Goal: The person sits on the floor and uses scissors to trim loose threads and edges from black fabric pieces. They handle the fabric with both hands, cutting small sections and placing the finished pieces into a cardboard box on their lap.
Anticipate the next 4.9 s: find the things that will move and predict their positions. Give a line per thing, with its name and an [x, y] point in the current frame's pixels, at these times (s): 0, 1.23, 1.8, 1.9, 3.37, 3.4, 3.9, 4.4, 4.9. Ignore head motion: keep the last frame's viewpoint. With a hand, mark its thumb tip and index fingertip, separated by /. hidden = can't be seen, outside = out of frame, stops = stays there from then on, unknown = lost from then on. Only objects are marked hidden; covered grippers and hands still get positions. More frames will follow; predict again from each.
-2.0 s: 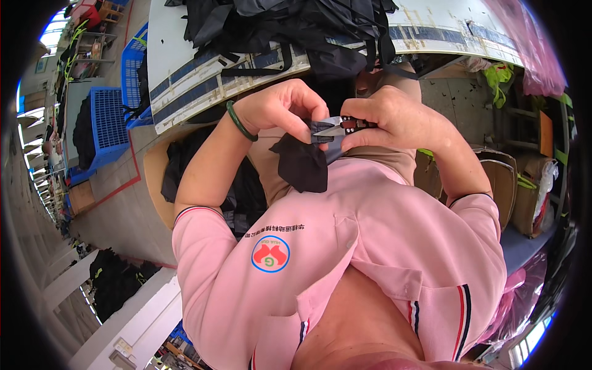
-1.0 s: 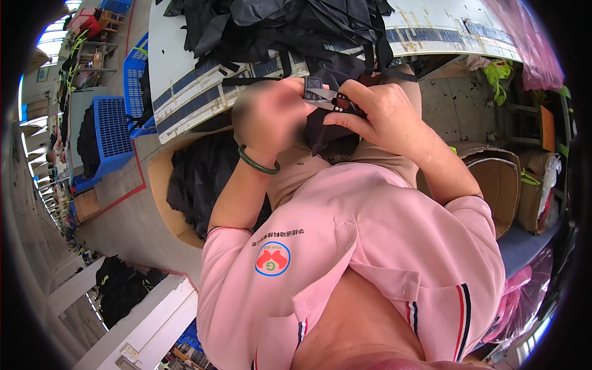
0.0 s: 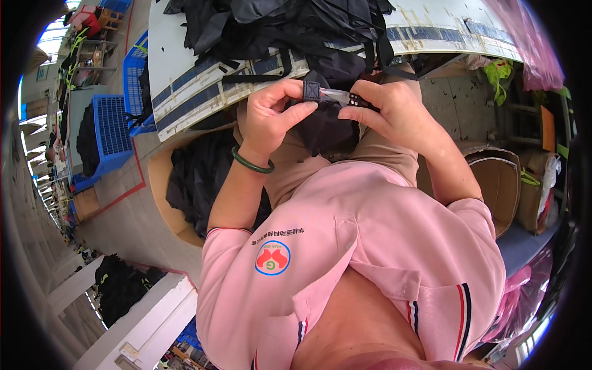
metal thread snips with black handle: [348, 98] [322, 70] hidden hidden [307, 65] [310, 65] [315, 70] hidden hidden
left hand: [310, 108]/[310, 101] [399, 322]/[413, 324] [418, 304]/[450, 300] [336, 333]/[374, 333] [126, 355]/[119, 360] [120, 345]/[113, 348] [116, 295]/[106, 290] [132, 293]/[147, 288] [244, 247]/[259, 254]
right hand: [343, 118]/[366, 104] [315, 83]/[321, 83] [314, 68]/[317, 69] [310, 71]/[312, 71] [317, 72]/[323, 75] [316, 74]/[321, 76] [314, 79]/[318, 79] [295, 98]/[298, 100] [280, 118]/[286, 119]

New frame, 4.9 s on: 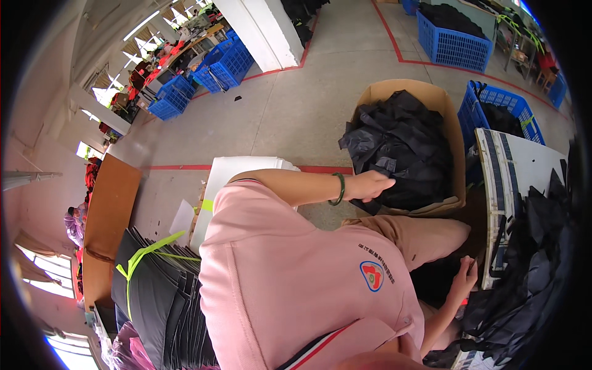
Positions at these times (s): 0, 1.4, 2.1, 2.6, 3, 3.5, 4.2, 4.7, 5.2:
metal thread snips with black handle: hidden hidden [472, 338] [472, 349] [480, 349] [481, 346] [478, 350] [473, 344] [479, 334]
black fabric piece with stitched tab: hidden [521, 320] [472, 260] [474, 284] [487, 308] [474, 306] [473, 302] [469, 302] [457, 300]
left hand: [391, 183]/[377, 193] [516, 260]/[514, 266] [497, 249]/[514, 249] [490, 264]/[492, 253] [492, 268]/[511, 254] [475, 310]/[498, 304] [491, 301]/[506, 293] [481, 300]/[485, 296] [483, 304]/[479, 303]

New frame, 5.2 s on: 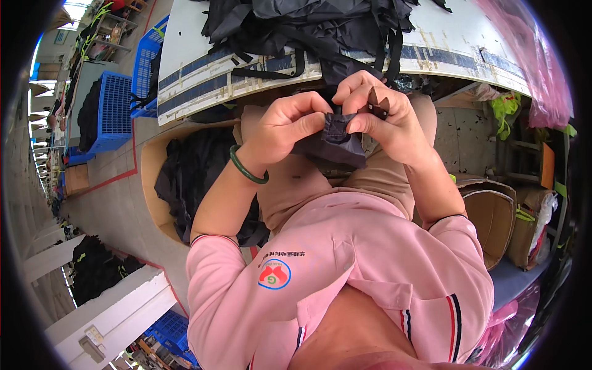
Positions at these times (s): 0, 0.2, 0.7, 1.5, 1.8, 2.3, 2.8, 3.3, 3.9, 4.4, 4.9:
metal thread snips with black handle: [376, 105] [376, 100] [380, 98] [366, 98] [353, 102] [350, 116] [334, 120] [340, 122] [350, 122] [348, 132] [357, 136]
black fabric piece with stitched tab: [333, 141] [346, 146] [345, 128] [344, 141] [345, 150] [320, 106] [330, 108] [333, 111] [333, 138] [337, 151] [332, 156]
left hand: [325, 118]/[326, 121] [339, 115]/[332, 112] [329, 123]/[321, 101] [327, 125]/[326, 115] [331, 142]/[327, 131] [314, 114]/[310, 103] [324, 123]/[317, 114] [330, 127]/[323, 118] [322, 136]/[323, 122] [328, 151]/[332, 137] [322, 156]/[327, 147]
right hand: [347, 125]/[349, 119] [343, 119]/[345, 112] [343, 103]/[351, 97] [342, 108]/[337, 108] [340, 119]/[333, 120] [344, 133]/[348, 136] [326, 137]/[340, 138] [331, 135]/[342, 139] [345, 139]/[358, 148] [344, 154]/[363, 143] [354, 156]/[368, 151]

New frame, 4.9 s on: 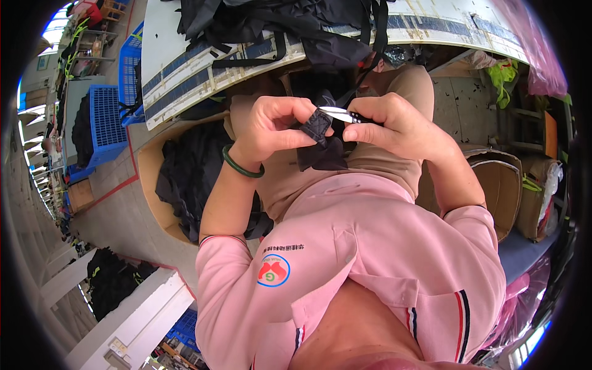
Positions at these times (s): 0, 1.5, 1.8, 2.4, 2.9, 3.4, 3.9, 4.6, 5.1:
metal thread snips with black handle: [348, 116] [347, 130] [337, 117] [340, 114] [348, 118] [356, 51] outside [342, 48] [395, 16]
black fabric piece with stitched tab: [323, 141] [312, 173] [322, 129] [325, 132] [325, 134] [225, 235] hidden hidden hidden
black fabric piece with stitched tab: hidden hidden hidden hidden hidden outside outside outside [296, 38]
left hand: [311, 142]/[315, 131] [312, 153]/[324, 146] [318, 116]/[321, 102] [322, 123]/[322, 112] [315, 124]/[312, 116] [216, 224]/[207, 220] [243, 108]/[239, 100] outside [225, 69]/[210, 71]
right hand: [346, 138]/[362, 130] [348, 152]/[361, 136] [336, 140]/[354, 118] [339, 140]/[357, 119] [347, 138]/[367, 121] [349, 64]/[360, 56] outside [323, 46]/[316, 47] [363, 24]/[333, 18]

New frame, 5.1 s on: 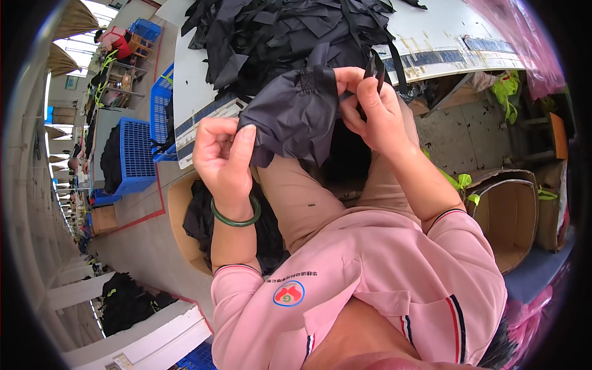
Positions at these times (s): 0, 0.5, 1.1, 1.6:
metal thread snips with black handle: [375, 70] [363, 121] [359, 146] [356, 142]
black fabric piece with stitched tab: [291, 113] [315, 174] [302, 172] [307, 168]
left hand: [249, 129]/[239, 131] [289, 228]/[273, 217] [307, 175]/[299, 163] [305, 172]/[303, 163]
right hand: [348, 85]/[328, 79] [329, 151]/[331, 141] [327, 170]/[328, 159] [336, 155]/[337, 145]

